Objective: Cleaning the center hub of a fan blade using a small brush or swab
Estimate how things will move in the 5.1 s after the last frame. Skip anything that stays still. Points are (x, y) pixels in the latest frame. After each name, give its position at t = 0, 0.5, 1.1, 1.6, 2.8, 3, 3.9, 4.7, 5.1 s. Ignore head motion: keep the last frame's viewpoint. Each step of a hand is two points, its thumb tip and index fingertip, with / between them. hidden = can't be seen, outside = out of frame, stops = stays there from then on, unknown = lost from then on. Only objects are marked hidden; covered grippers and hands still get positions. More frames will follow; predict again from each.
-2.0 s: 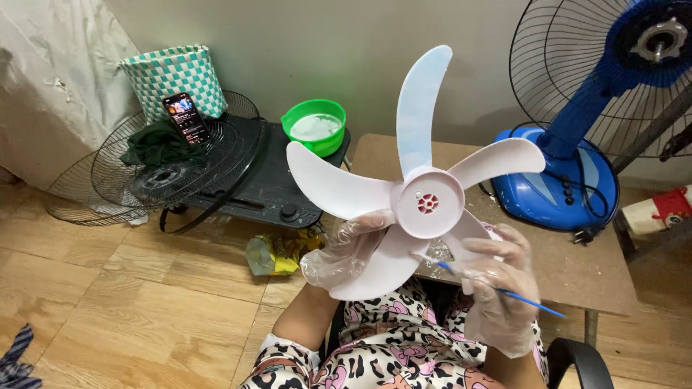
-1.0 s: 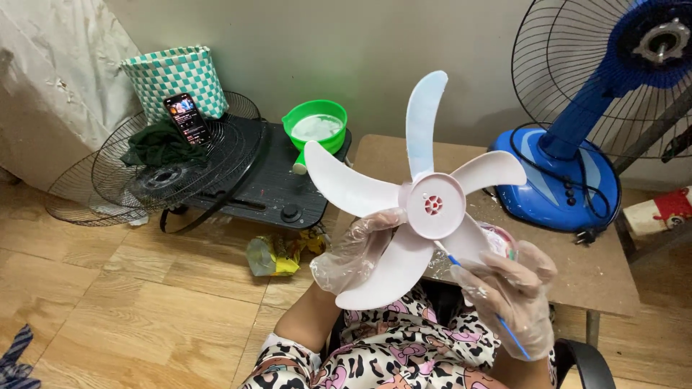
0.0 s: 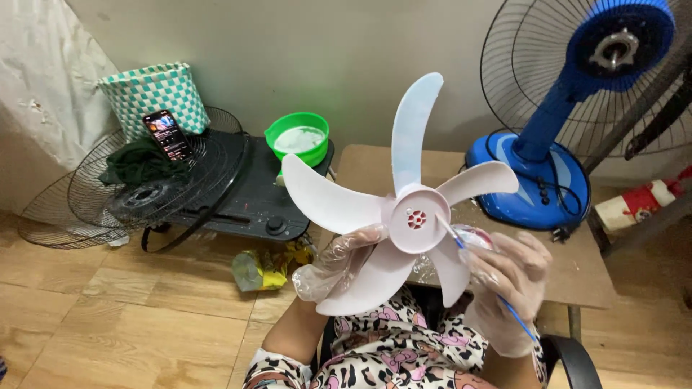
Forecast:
pale pink five-blade fan propeller: (417, 218) (417, 226) (422, 225) (424, 224) (408, 224) (412, 232) hidden hidden (414, 231)
thin blue-handled brush: (487, 278) (488, 281) (454, 278) (471, 277) (459, 267) (459, 273) (472, 273) (457, 266) (449, 273)
left hand: (389, 217)/(407, 203) (348, 219)/(360, 210) (325, 225)/(334, 216) (324, 220)/(331, 212) (373, 228)/(376, 220) (367, 235)/(370, 231) unknown
right hand: (474, 291)/(474, 271) (465, 265)/(462, 266) (441, 274)/(445, 266) (452, 274)/(463, 268) (440, 262)/(433, 256) (442, 256)/(442, 260) (459, 263)/(461, 268) (443, 267)/(455, 275) (423, 265)/(453, 275)

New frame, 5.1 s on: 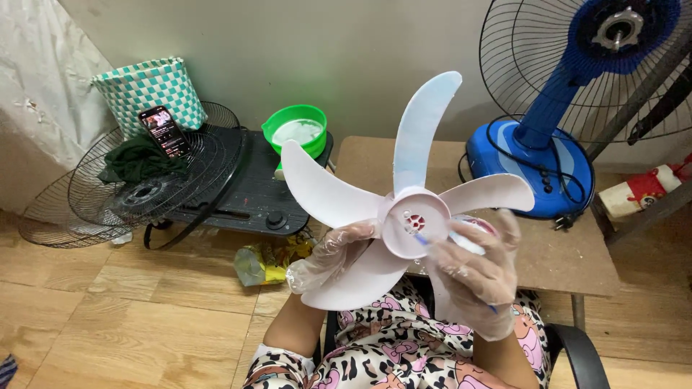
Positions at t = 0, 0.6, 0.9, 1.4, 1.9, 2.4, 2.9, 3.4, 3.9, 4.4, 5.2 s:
thin blue-handled brush: (451, 266) (465, 253) (465, 255) (467, 261) (448, 257) (466, 253) (473, 263) (463, 274) (474, 272) stops
left hand: (335, 230)/(349, 225) (332, 234)/(346, 228) (329, 235)/(345, 228) (328, 239)/(343, 231) (328, 239)/(344, 231) (331, 238)/(347, 229) (330, 240)/(346, 231) (370, 223)/(390, 210) (353, 232)/(367, 231) (368, 232)/(381, 226) (368, 230)/(379, 210)
right hand: (424, 258)/(454, 268) (456, 250)/(455, 243) (453, 260)/(463, 251) (445, 251)/(455, 257) (436, 264)/(440, 252) (454, 265)/(460, 255) (454, 264)/(467, 262) (480, 280)/(478, 257) (458, 268)/(468, 259) (468, 267)/(467, 257) (467, 269)/(467, 254)

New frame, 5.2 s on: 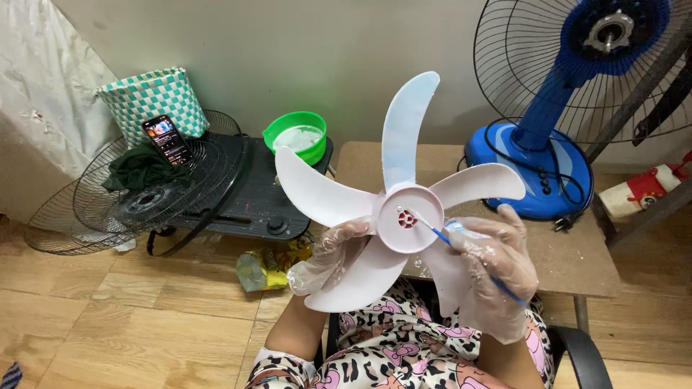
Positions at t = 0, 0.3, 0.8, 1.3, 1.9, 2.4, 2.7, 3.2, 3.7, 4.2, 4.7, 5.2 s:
thin blue-handled brush: (467, 258) (475, 261) (463, 259) (459, 260) (454, 261) (456, 266) (445, 275) (460, 271) (468, 263) (466, 267) (457, 273) (469, 269)
left hand: (365, 226)/(376, 207) (364, 226)/(379, 218) (364, 227)/(379, 220) (365, 224)/(381, 212) (363, 224)/(378, 221) (364, 225)/(383, 219) (363, 224)/(377, 220) (365, 222)/(384, 217) (361, 218)/(379, 215) (357, 218)/(375, 216) stops
right hand: (458, 258)/(458, 244) (468, 259)/(467, 252) (459, 258)/(455, 249) (453, 258)/(451, 247) (451, 262)/(446, 253) (448, 266)/(453, 264) (443, 276)/(435, 268) (443, 262)/(461, 242) (452, 255)/(452, 252) (468, 271)/(463, 264) (449, 270)/(452, 266) (467, 261)/(457, 260)

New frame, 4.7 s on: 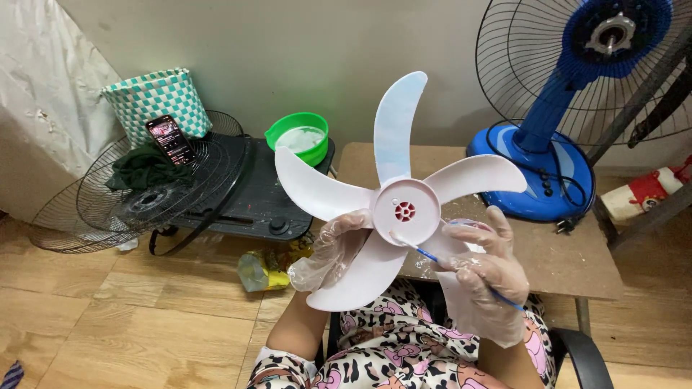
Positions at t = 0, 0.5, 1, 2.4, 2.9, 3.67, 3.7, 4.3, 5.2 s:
thin blue-handled brush: (458, 272) (470, 269) (472, 272) (469, 268) (468, 269) (474, 270) (479, 271) (470, 267) (460, 270)
left hand: (360, 220)/(376, 217) (361, 222)/(376, 219) (363, 223)/(378, 219) (368, 220)/(383, 215) (365, 218)/(380, 216) (364, 219)/(380, 219) (363, 220)/(379, 220) (363, 217)/(373, 219) (366, 217)/(388, 210)
right hand: (451, 270)/(454, 265) (468, 261)/(459, 260) (459, 267)/(460, 261) (465, 262)/(456, 261) (464, 265)/(457, 261) (460, 261)/(464, 266) (467, 260)/(466, 264) (458, 257)/(458, 258) (462, 263)/(450, 263)

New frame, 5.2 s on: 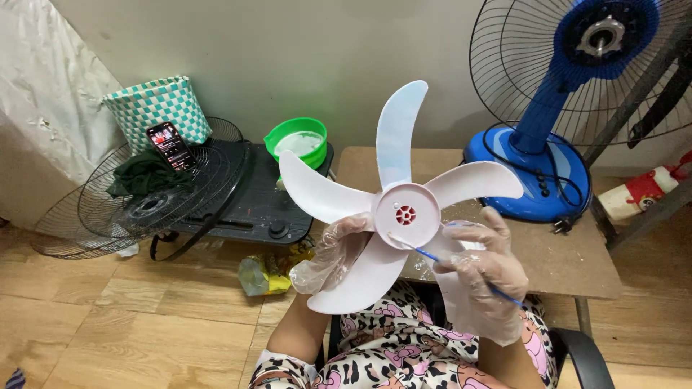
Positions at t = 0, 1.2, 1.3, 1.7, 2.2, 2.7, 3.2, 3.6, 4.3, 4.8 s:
thin blue-handled brush: (456, 271) (470, 269) (464, 267) (455, 276) (460, 275) (464, 273) (465, 274) (471, 274) (475, 269) (456, 273)
left hand: (364, 221)/(385, 213) (361, 225)/(375, 222) (362, 221)/(373, 225) (362, 224)/(378, 219) stops
right hand: (458, 264)/(446, 264) (465, 268)/(458, 264) (472, 261)/(455, 260) (451, 276)/(457, 273) (457, 272)/(455, 271) (459, 269)/(455, 266) (467, 264)/(458, 263) (492, 274)/(469, 266) (482, 263)/(478, 273) (464, 266)/(450, 269)

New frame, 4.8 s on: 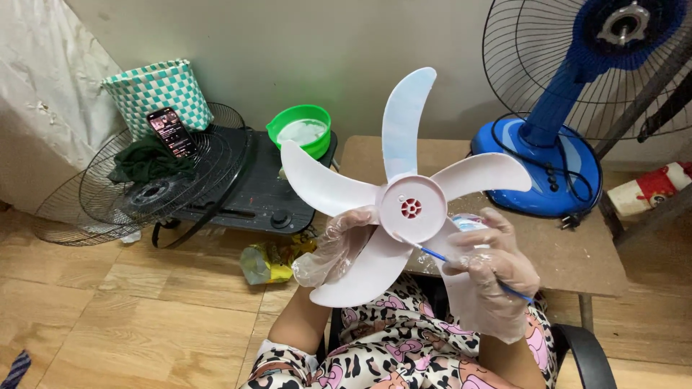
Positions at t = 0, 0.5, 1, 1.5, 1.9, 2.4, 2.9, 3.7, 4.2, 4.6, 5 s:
thin blue-handled brush: (463, 267) (479, 264) (485, 259) (479, 263) (481, 264) (472, 261) (470, 266) (475, 260) (468, 242) (476, 254) (459, 263)
left hand: (368, 215)/(384, 212) (368, 217)/(385, 215) (371, 217)/(388, 217) (365, 216)/(377, 215) (368, 217)/(383, 214) (367, 215)/(381, 215) (367, 216)/(379, 213) (371, 215)/(384, 210) (378, 233)/(378, 201) (371, 233)/(377, 207) (368, 232)/(372, 208)
right hand: (472, 261)/(456, 263) (493, 253)/(468, 263) (494, 246)/(474, 252) (487, 255)/(472, 261) (494, 259)/(471, 259) (485, 254)/(466, 262) (485, 261)/(468, 261) (487, 251)/(464, 257) (485, 227)/(462, 239) (474, 251)/(465, 260) (476, 255)/(465, 262)

